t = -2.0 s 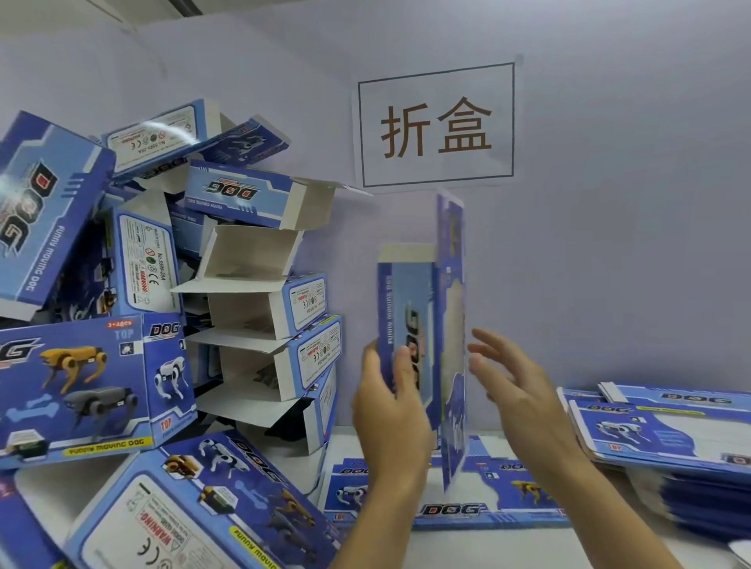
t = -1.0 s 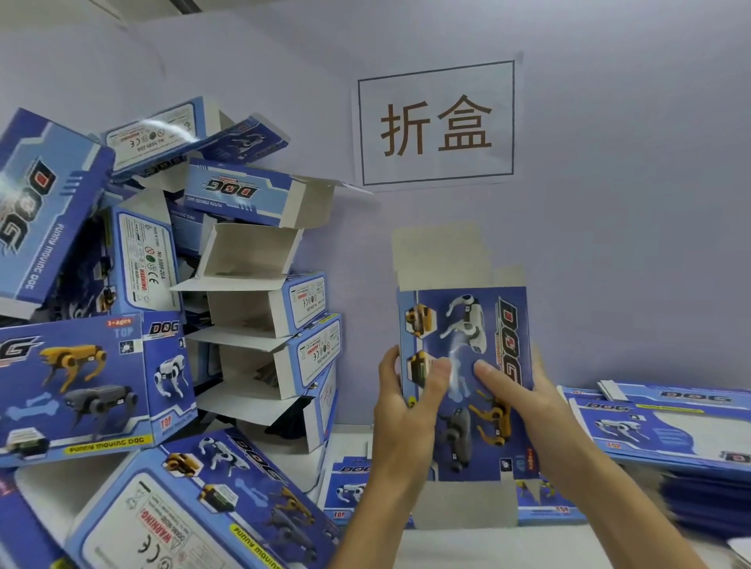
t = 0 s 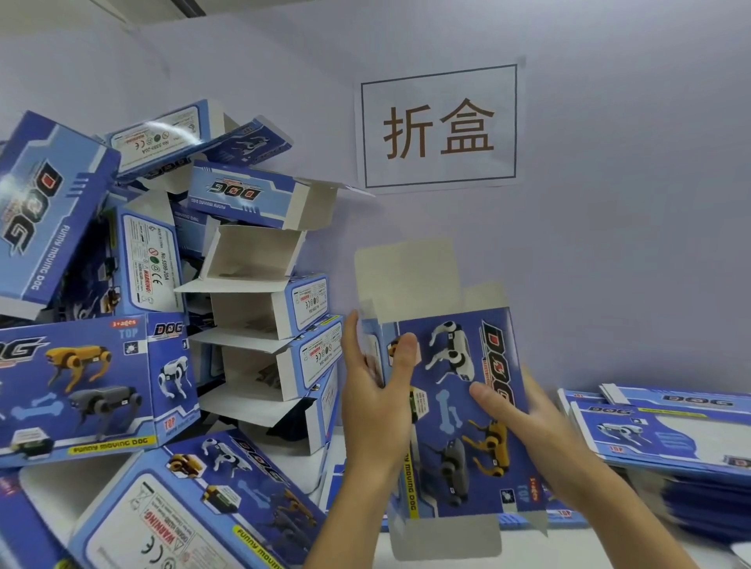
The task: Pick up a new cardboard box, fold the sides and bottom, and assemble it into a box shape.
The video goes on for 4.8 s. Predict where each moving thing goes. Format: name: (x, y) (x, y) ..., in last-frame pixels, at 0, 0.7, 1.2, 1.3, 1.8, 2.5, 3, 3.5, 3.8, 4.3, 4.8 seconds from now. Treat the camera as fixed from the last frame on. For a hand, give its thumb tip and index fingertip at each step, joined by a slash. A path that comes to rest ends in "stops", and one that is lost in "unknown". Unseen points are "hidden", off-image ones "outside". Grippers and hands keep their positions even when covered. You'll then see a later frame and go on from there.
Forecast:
blue robot dog cardboard box: (460, 413) (465, 434) (462, 439) (465, 439) (458, 441) (471, 440) (471, 444) (468, 449) stops
left hand: (411, 339)/(360, 298) (413, 327)/(363, 297) (417, 326)/(411, 301) (412, 327)/(424, 316) (380, 342)/(404, 338) (404, 328)/(421, 333) (398, 344)/(406, 333) (396, 347)/(408, 318) (400, 328)/(399, 306) (398, 332)/(391, 304) (401, 344)/(407, 304)
right hand: (475, 392)/(477, 342) (481, 360)/(492, 298) (477, 347)/(490, 297) (485, 354)/(488, 298) (473, 349)/(504, 297) (498, 360)/(482, 332) (499, 338)/(493, 318) (493, 344)/(478, 320) (492, 337)/(478, 315) (490, 336)/(478, 315) (492, 347)/(491, 304)

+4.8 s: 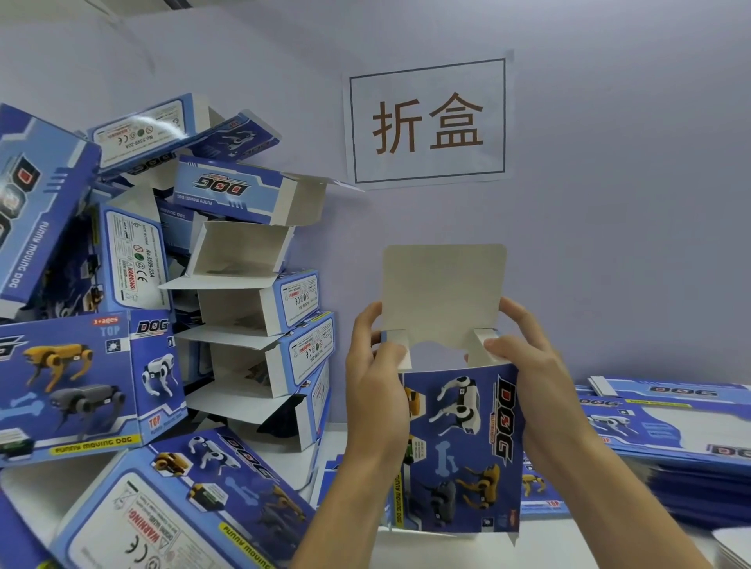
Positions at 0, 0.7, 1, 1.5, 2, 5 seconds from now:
blue robot dog cardboard box: (459, 445) (445, 441) (434, 441) (486, 437) (528, 401) (490, 478)
left hand: (389, 339)/(394, 299) (358, 339)/(385, 344) (329, 314)/(350, 292) (375, 310)/(385, 298) (389, 329)/(428, 340) (455, 351)/(446, 389)
right hand: (480, 341)/(478, 298) (512, 349)/(466, 345) (484, 349)/(459, 292) (509, 330)/(477, 332) (575, 325)/(569, 346) unknown

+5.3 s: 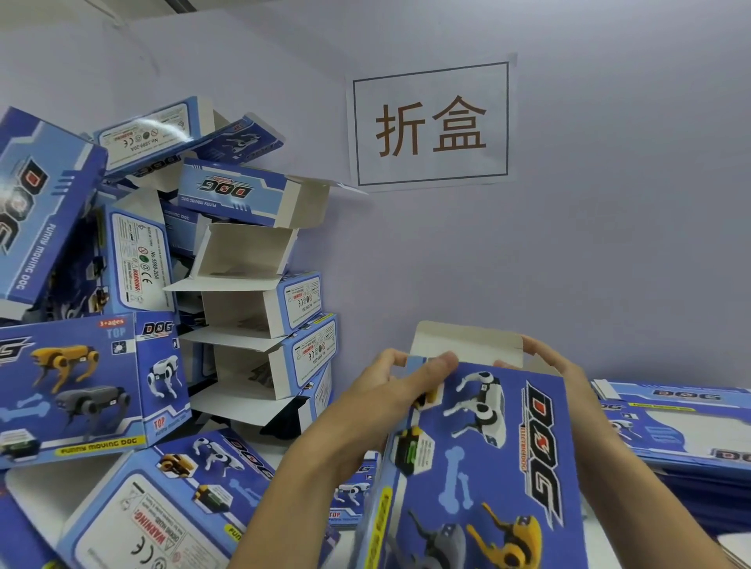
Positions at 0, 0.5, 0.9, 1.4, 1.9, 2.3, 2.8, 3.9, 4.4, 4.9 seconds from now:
blue robot dog cardboard box: (479, 475) (477, 417) (471, 415) (458, 434) (449, 443) (439, 441) stops
left hand: (464, 359)/(434, 372) (427, 326)/(401, 295) (435, 331)/(416, 308) (409, 314)/(411, 331) (396, 341)/(392, 294) (379, 328)/(400, 329) (395, 324)/(397, 329) (401, 317)/(398, 326) (407, 317)/(398, 330) (405, 329)/(404, 334)
right hand: (496, 369)/(491, 347) (520, 307)/(472, 314) (495, 313)/(483, 286) (515, 300)/(468, 339) (473, 341)/(465, 300) (472, 339)/(456, 333) (495, 332)/(448, 310) (459, 330)/(451, 332) (469, 340)/(453, 334) (482, 343)/(455, 343)

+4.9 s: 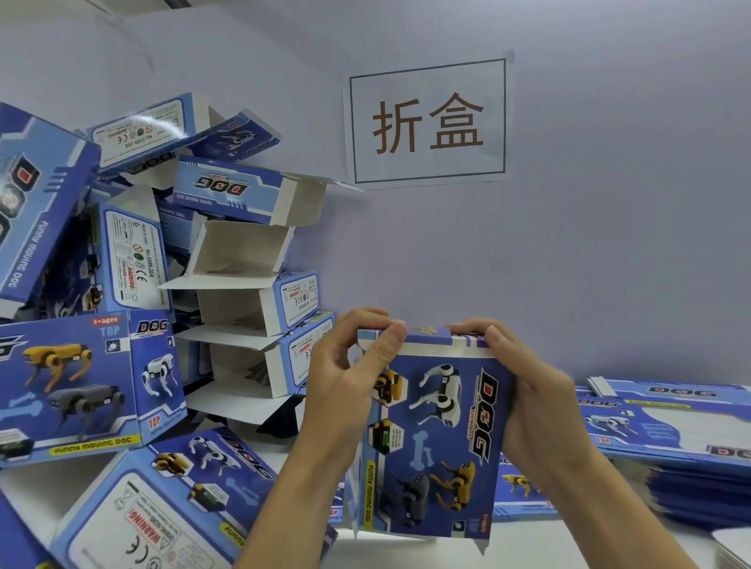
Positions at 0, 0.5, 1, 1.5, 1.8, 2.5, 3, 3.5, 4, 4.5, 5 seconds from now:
blue robot dog cardboard box: (433, 440) (439, 438) (445, 436) (449, 434) (453, 439) (437, 441) (429, 442) (427, 441) (435, 436) stops
left hand: (401, 326)/(400, 331) (396, 310)/(412, 315) (407, 318)/(431, 324) (414, 326)/(435, 322) (420, 331)/(449, 331) (384, 331)/(405, 334) (363, 329)/(392, 336) (364, 329)/(389, 336) (423, 354)/(420, 336) (419, 352)/(424, 336) (437, 355)/(411, 308)
right hand: (478, 340)/(451, 340) (477, 341)/(461, 339) (486, 341)/(475, 340) (494, 340)/(478, 337) (499, 334)/(489, 335) (463, 324)/(463, 343) (475, 336)/(474, 325) (467, 347)/(455, 321) (473, 342)/(465, 345) (482, 336)/(466, 342) (476, 333)/(462, 320)

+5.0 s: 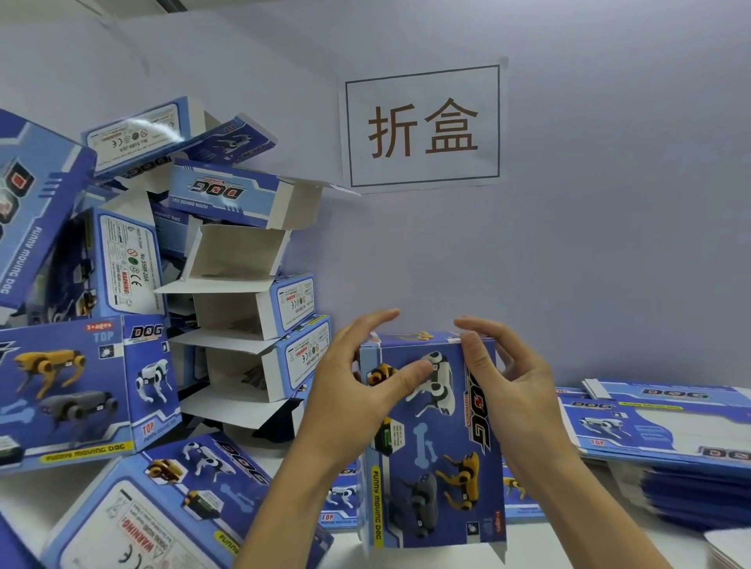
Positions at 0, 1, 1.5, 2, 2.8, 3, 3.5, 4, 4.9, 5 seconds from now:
blue robot dog cardboard box: (434, 443) (486, 308) (432, 412) (444, 438) (444, 460) (438, 463) (432, 487) (425, 492) (423, 488) (430, 487)
left hand: (432, 358)/(406, 312) (433, 345)/(391, 333) (398, 341)/(377, 308) (400, 358)/(391, 317) (406, 344)/(402, 357) (364, 355)/(391, 360) (380, 366)/(369, 335) (375, 380)/(395, 366) (354, 357)/(374, 342) (375, 356)/(390, 348)
right hand: (471, 337)/(457, 324) (493, 328)/(484, 333) (457, 417)/(465, 344) (471, 352)/(481, 309) (467, 361)/(455, 321) (480, 340)/(437, 340) (460, 382)/(458, 356) (450, 387)/(445, 364) (463, 373)/(449, 348) (467, 369)/(450, 346)

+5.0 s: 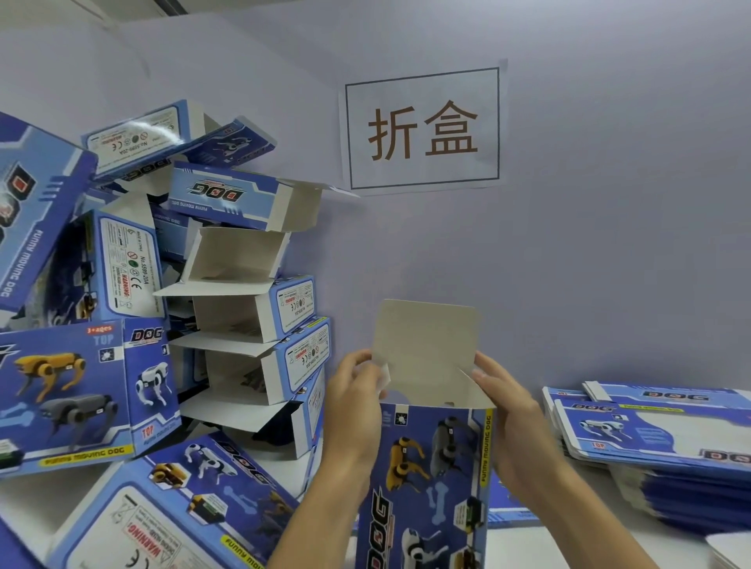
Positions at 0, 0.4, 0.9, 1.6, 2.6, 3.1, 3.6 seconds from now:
blue robot dog cardboard box: (429, 490) (446, 486) (413, 458) (405, 470) (401, 478) (444, 514) (465, 490)
left hand: (375, 359)/(390, 350) (394, 357)/(410, 350) (373, 343)/(381, 340) (350, 374)/(338, 403) (372, 371)/(396, 367) (390, 357)/(411, 362) (387, 381)/(408, 372)
right hand: (467, 372)/(450, 348) (490, 358)/(481, 363) (465, 363)/(458, 388) (468, 399)/(460, 415) (463, 406)/(445, 376) (492, 367)/(470, 372) (482, 402)/(455, 405)

